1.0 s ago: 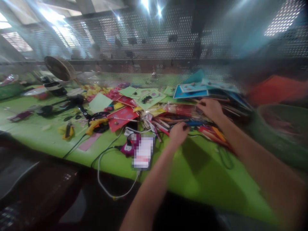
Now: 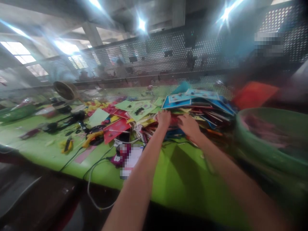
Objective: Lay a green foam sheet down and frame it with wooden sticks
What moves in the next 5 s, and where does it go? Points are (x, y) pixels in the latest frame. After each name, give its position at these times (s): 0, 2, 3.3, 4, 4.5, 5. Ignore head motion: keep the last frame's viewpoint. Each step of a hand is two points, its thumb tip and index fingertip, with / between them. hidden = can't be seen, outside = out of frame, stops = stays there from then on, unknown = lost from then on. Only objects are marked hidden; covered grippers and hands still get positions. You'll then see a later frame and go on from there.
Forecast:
green sheets in clear plastic wrap: hidden hidden hidden (167, 128) (163, 151) (171, 147)
left hand: (169, 115)/(171, 114) (174, 118)/(173, 118) (163, 115)/(163, 117) (166, 131)/(163, 128) (160, 153)/(158, 151) (163, 155)/(164, 149)
right hand: (180, 123)/(178, 118) (186, 121)/(181, 117) (184, 125)/(186, 127) (180, 117)/(179, 118) (177, 115)/(174, 111) (166, 113)/(167, 110)

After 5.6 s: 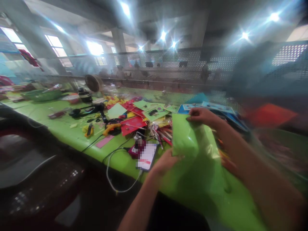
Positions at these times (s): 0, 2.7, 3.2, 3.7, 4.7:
green foam sheet: (185, 138) hidden hidden (218, 178) (194, 186)
green sheets in clear plastic wrap: (197, 144) (159, 110) stops
left hand: (187, 158)/(185, 153) (166, 104)/(170, 107) (190, 126)/(188, 117) unknown

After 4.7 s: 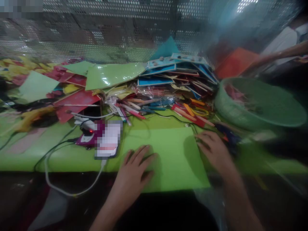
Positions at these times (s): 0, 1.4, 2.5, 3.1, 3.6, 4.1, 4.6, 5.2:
left hand: (148, 169)/(156, 156) (165, 163)/(166, 148) (154, 165)/(160, 154) (160, 159)/(163, 145) (154, 159)/(158, 146) (164, 157)/(165, 143) (157, 153)/(157, 138) (159, 154)/(157, 138)
right hand: (201, 142)/(196, 136) (174, 131)/(172, 133) (227, 163)/(218, 157) (190, 126)/(188, 118) (202, 132)/(195, 124) (204, 126)/(199, 120) (187, 146)/(181, 130) (159, 119)/(157, 117)

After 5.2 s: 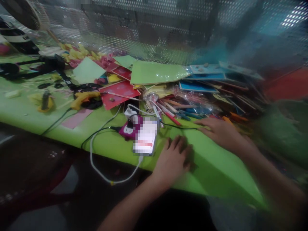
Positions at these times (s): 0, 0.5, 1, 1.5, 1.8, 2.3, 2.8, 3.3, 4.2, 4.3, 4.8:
blue craft knife: (184, 117) (183, 116) (196, 124) (220, 152) (216, 151) (197, 123) hidden hidden hidden hidden (195, 122)
left hand: (193, 164)/(192, 146) (195, 163)/(192, 144) (191, 150)/(190, 133) (196, 156)/(196, 153) (191, 156)/(193, 150) (192, 159)/(191, 145) (191, 162)/(190, 146) (191, 163)/(190, 147) (190, 159)/(191, 145) stops
right hand: (199, 127)/(194, 124) (186, 118)/(183, 116) (205, 129)/(201, 128) (215, 152)/(209, 147) (215, 149)/(208, 147) (194, 125)/(189, 119) (178, 117)/(174, 116) (168, 110)/(164, 112) (156, 105)/(155, 105) (168, 108)/(167, 108) (206, 102)/(205, 101)

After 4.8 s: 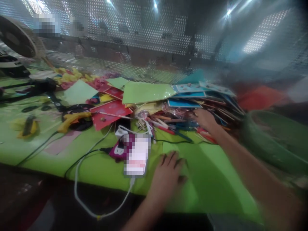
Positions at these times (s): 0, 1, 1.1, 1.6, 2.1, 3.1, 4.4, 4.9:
thin wooden stick: hidden hidden hidden (218, 126) (225, 156) (206, 173) (191, 138) (184, 147)
left hand: (185, 177)/(184, 160) (181, 156)/(178, 145) (180, 153)/(176, 142) (182, 143)/(181, 130) (196, 154)/(193, 162) (175, 177)/(173, 185) (179, 173)/(174, 154) (177, 168)/(173, 157)

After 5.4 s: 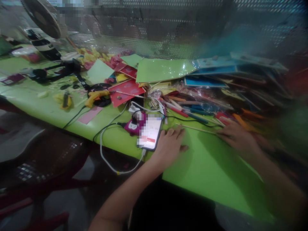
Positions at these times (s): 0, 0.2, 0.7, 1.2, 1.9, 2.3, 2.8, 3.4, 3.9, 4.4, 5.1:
thin wooden stick: (197, 130) (198, 129) (201, 130) stops
left hand: (187, 144)/(184, 129) (187, 144)/(184, 129) (187, 143)/(183, 128) (186, 142)/(183, 128) (186, 142)/(184, 128) (186, 142)/(184, 128) (184, 140)/(181, 126) (183, 139)/(181, 125) (184, 139)/(180, 125) (184, 141)/(180, 127) (194, 147)/(190, 131)
right hand: (218, 134)/(213, 134) (218, 134)/(212, 134) (223, 132)/(218, 131) (228, 137)/(222, 133) (225, 138)/(219, 136) (225, 143)/(221, 132) (213, 154)/(217, 135) (240, 155)/(246, 137) (242, 146)/(241, 133) (222, 124)/(219, 123) (250, 149)/(245, 141)

